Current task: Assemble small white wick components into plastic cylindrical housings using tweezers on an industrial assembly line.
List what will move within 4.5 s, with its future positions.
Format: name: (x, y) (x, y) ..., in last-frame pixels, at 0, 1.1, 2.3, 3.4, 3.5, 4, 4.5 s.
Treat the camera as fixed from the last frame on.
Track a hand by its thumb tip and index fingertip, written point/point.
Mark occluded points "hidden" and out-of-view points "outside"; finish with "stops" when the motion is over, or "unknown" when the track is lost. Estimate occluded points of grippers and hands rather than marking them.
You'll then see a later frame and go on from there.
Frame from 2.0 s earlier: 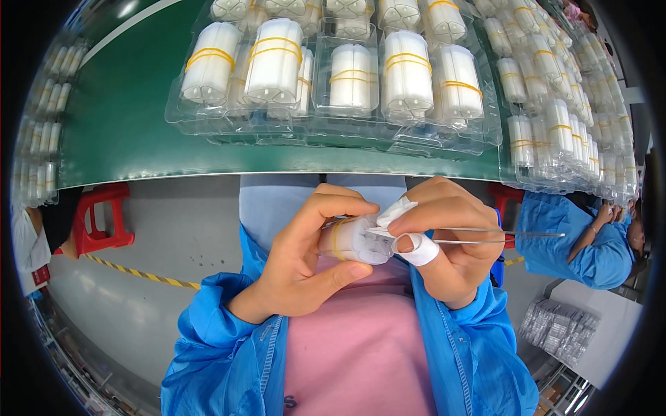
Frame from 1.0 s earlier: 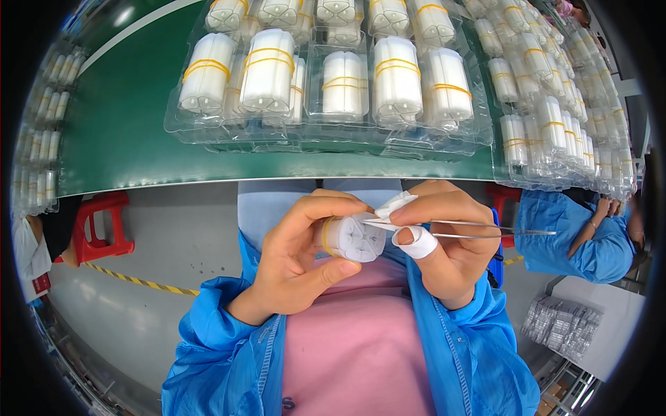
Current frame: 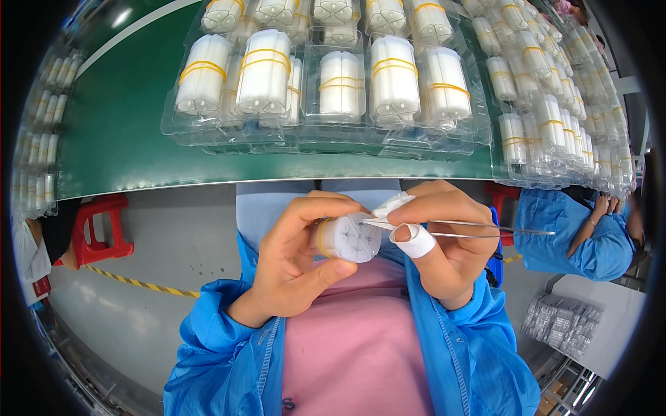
metal tweezers with white tips: (456, 229) (452, 228) (462, 230) (439, 238) stops
small folded white wipe: (392, 205) (373, 203) (396, 208) (376, 213) (375, 213) stops
left hand: (355, 270)/(347, 203) (358, 266)/(353, 210) (361, 271)/(349, 213) (364, 250)/(359, 200) stops
right hand: (390, 232)/(395, 214) (382, 223)/(379, 212) (397, 245)/(401, 218) (364, 251)/(373, 224) (363, 249)/(371, 222) (364, 249)/(373, 228) (368, 246)/(372, 228)

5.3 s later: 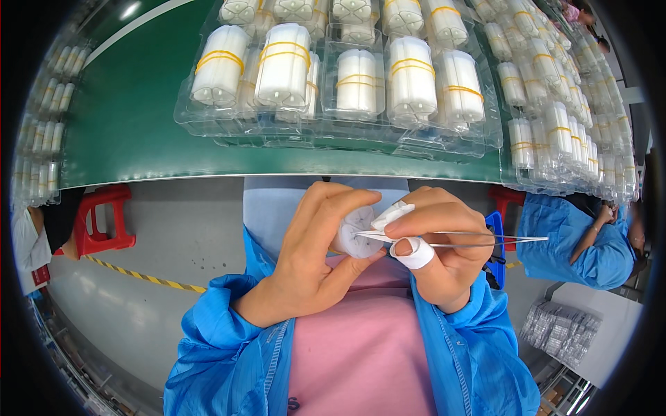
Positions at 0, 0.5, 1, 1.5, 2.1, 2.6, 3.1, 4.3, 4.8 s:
white wick bundle with yellow rubber band: (358, 232) (355, 232) (353, 232) (353, 235) (358, 241) (358, 242) (356, 241) (350, 247) (363, 226)
small folded white wipe: (392, 214) (384, 216) (387, 212) (380, 219) (396, 209) (394, 213) (393, 211) (407, 213) (398, 213)
left hand: (374, 248)/(375, 197) (367, 246)/(374, 197) (370, 251)/(373, 200) (376, 254)/(375, 200) (374, 262)/(381, 198) (374, 265)/(383, 199) (375, 265)/(381, 198) (385, 273)/(372, 209) (362, 244)/(371, 182)
right hand: (382, 245)/(389, 225) (374, 243)/(380, 229) (381, 240)/(384, 222) (372, 248)/(378, 233) (392, 242)/(396, 222) (390, 239)/(393, 225) (391, 238)/(391, 224) (393, 250)/(399, 226) (382, 249)/(390, 225)

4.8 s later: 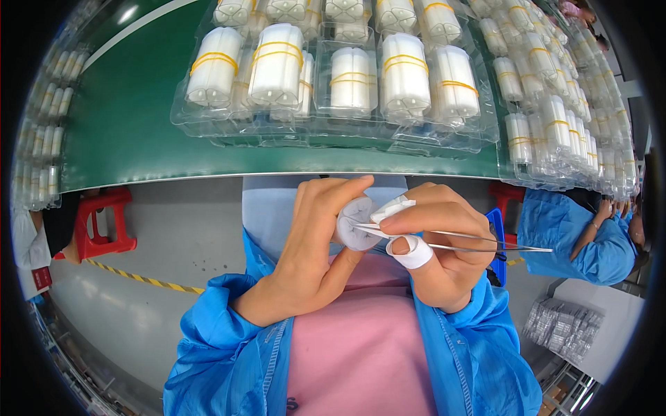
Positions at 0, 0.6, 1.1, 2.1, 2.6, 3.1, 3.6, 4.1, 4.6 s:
metal tweezers with white tips: (454, 239) (450, 238) (449, 243) (458, 236) (463, 231) (462, 232) (453, 241) (464, 228) (460, 234)
left hand: (359, 242)/(366, 179) (354, 242)/(367, 183) (359, 243)/(366, 183) (370, 255)/(376, 192) (371, 254)/(378, 193) (370, 253)/(375, 189) (366, 244)/(373, 190) (370, 256)/(378, 193) (364, 249)/(376, 193)
right hand: (377, 246)/(385, 221) (377, 240)/(381, 224) (376, 246)/(382, 226) (390, 237)/(392, 219) (393, 231)/(397, 216) (394, 230)/(395, 216) (380, 227)/(380, 212) (395, 233)/(398, 217) (385, 236)/(387, 220)

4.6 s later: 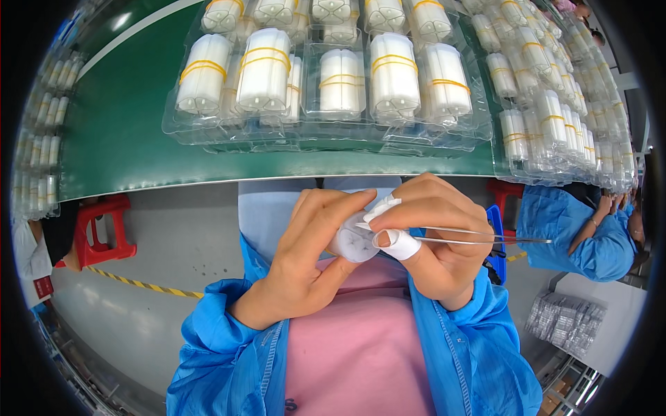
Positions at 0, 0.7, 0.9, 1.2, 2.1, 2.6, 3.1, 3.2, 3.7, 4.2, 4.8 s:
white wick bundle with yellow rubber band: (354, 237) (346, 233) (354, 230) (349, 230) (347, 225) (344, 235) (346, 241) (348, 242) (350, 239) (355, 230) (361, 232)
metal tweezers with white tips: (453, 235) (452, 191) (457, 215) (464, 212) (479, 215) (466, 253) (464, 266) (466, 269) (492, 235) (472, 264) (466, 280)
small folded white wipe: (382, 208) (413, 163) (414, 185) (420, 188) (435, 188) (412, 215) (404, 221) (404, 221) (426, 216) (408, 231) (403, 239)
left hand: (359, 251)/(368, 195) (369, 266)/(357, 197) (365, 254)/(362, 188) (365, 263)/(358, 189) (361, 262)/(364, 184) (369, 256)/(365, 197) (354, 242)/(361, 198) (350, 240)/(362, 198) (345, 232)/(364, 196) (358, 233)/(371, 189) (360, 233)/(379, 187)
right hand: (376, 238)/(377, 222) (416, 206)/(416, 174) (409, 220)/(411, 193) (424, 218)/(423, 197) (432, 225)/(437, 193) (397, 252)/(416, 227) (382, 258)/(404, 234) (381, 259)/(405, 234) (419, 238)/(430, 217) (392, 272)/(408, 249) (386, 276)/(401, 256)

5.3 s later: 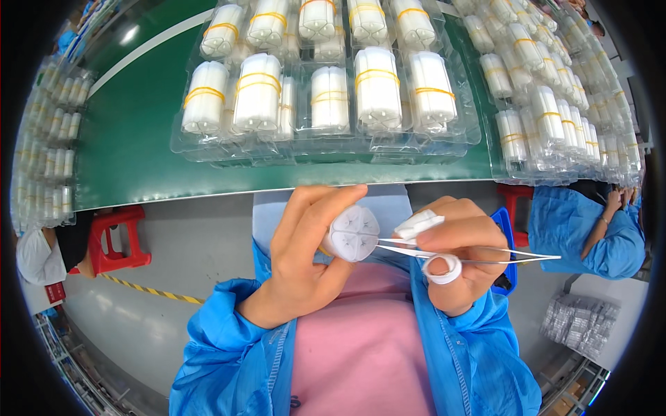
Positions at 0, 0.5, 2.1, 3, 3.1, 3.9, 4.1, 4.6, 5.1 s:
white wick bundle with yellow rubber band: (351, 233) (330, 62) (316, 83) stops
white wick bundle with yellow rubber band: (378, 88) (378, 88) (353, 234) (352, 233) (352, 233) (351, 228) (350, 231) (354, 237) (355, 239)
metal tweezers with white tips: (468, 254) (508, 219) (432, 239) (433, 237) (433, 237) (423, 262) (438, 236) (439, 240) (443, 233)
small folded white wipe: (418, 224) (467, 197) (376, 215) (378, 216) (378, 216) (363, 217) (383, 213) (383, 211) (388, 209)
left hand: (358, 238)/(361, 185) (357, 74)/(328, 38) (367, 253)/(368, 201) (370, 255)/(367, 199) (370, 255)/(368, 199) (359, 244)/(368, 197) (374, 257)/(372, 196) (375, 266)/(376, 200) (374, 268)/(377, 202)
right hand: (407, 265)/(425, 235) (480, 226)/(475, 204) (367, 250)/(374, 226) (371, 246)/(377, 225) (372, 246)/(377, 225) (362, 242)/(363, 224) (373, 244)/(379, 221) (378, 242)/(383, 223) (383, 235)/(387, 217)

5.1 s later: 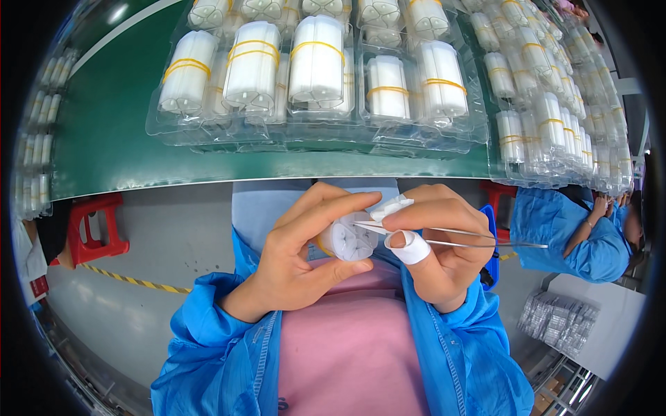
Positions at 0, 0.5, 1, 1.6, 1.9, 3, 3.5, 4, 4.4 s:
white wick bundle with yellow rubber band: (349, 236) (348, 248) (350, 250) (350, 245) (349, 238) (346, 235) (355, 233) stops
metal tweezers with white tips: (450, 236) (454, 262) (457, 265) (449, 269) (444, 270) (456, 244) (461, 240) (454, 249) (453, 244)
small folded white wipe: (391, 208) (390, 222) (398, 227) (392, 224) (380, 219) (397, 214) (414, 195) (399, 214) (394, 212)
left hand: (369, 268)/(376, 198) (370, 282)/(371, 208) (372, 285)/(375, 211) (371, 276)/(379, 203) (367, 260)/(374, 196) (368, 260)/(374, 199) (362, 258)/(373, 189) (356, 242)/(371, 190) (347, 239)/(367, 187)
right hand: (384, 235)/(390, 217) (381, 258)/(387, 238) (386, 262)/(395, 243) (384, 261)/(389, 238) (371, 251)/(379, 229) (386, 241)/(394, 227) (396, 233)/(407, 211) (382, 244)/(396, 224) (385, 237)/(394, 220)

